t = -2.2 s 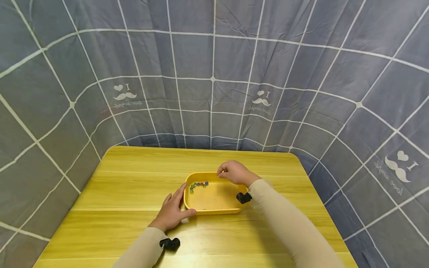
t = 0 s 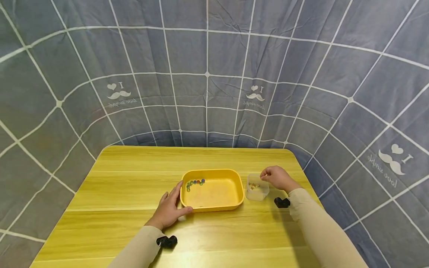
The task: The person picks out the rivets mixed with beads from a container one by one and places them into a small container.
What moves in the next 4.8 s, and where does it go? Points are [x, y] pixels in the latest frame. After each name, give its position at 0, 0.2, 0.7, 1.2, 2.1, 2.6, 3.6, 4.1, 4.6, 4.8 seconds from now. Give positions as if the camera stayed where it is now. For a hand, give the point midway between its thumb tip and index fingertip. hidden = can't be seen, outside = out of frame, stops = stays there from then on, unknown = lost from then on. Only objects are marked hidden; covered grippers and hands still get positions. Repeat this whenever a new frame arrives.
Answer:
right hand: [259, 178] [260, 180] [259, 180] [258, 179] [252, 182] [242, 175] [208, 171] [198, 172] [195, 175] [193, 178]

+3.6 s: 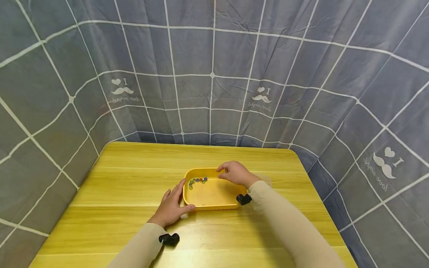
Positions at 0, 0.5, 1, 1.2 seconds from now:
right hand: [215, 175] [204, 176] [200, 179] [198, 182]

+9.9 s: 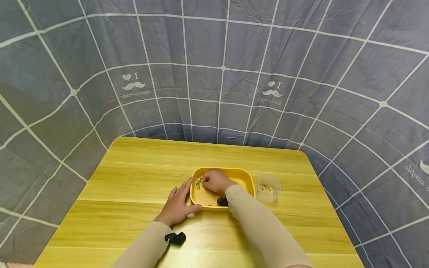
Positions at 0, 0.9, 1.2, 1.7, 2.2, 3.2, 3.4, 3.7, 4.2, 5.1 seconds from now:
small gold rivet: hidden hidden hidden hidden hidden [205, 182] [206, 181] [208, 179] [215, 173] [253, 165]
right hand: [201, 187] [201, 186] [201, 186] [201, 186] [201, 186] [202, 185] [204, 183] [207, 182] [213, 175] [252, 167]

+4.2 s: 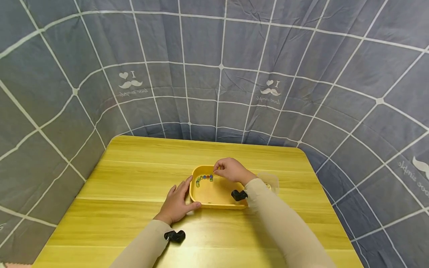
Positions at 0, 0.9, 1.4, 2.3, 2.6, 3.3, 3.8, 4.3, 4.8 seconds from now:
small gold rivet: [214, 172] [252, 164] [267, 171] [266, 174] [265, 175] [265, 176] hidden hidden hidden
right hand: [212, 173] [251, 166] [265, 172] [265, 175] [265, 176] [264, 177] [262, 182] [257, 181] [248, 181]

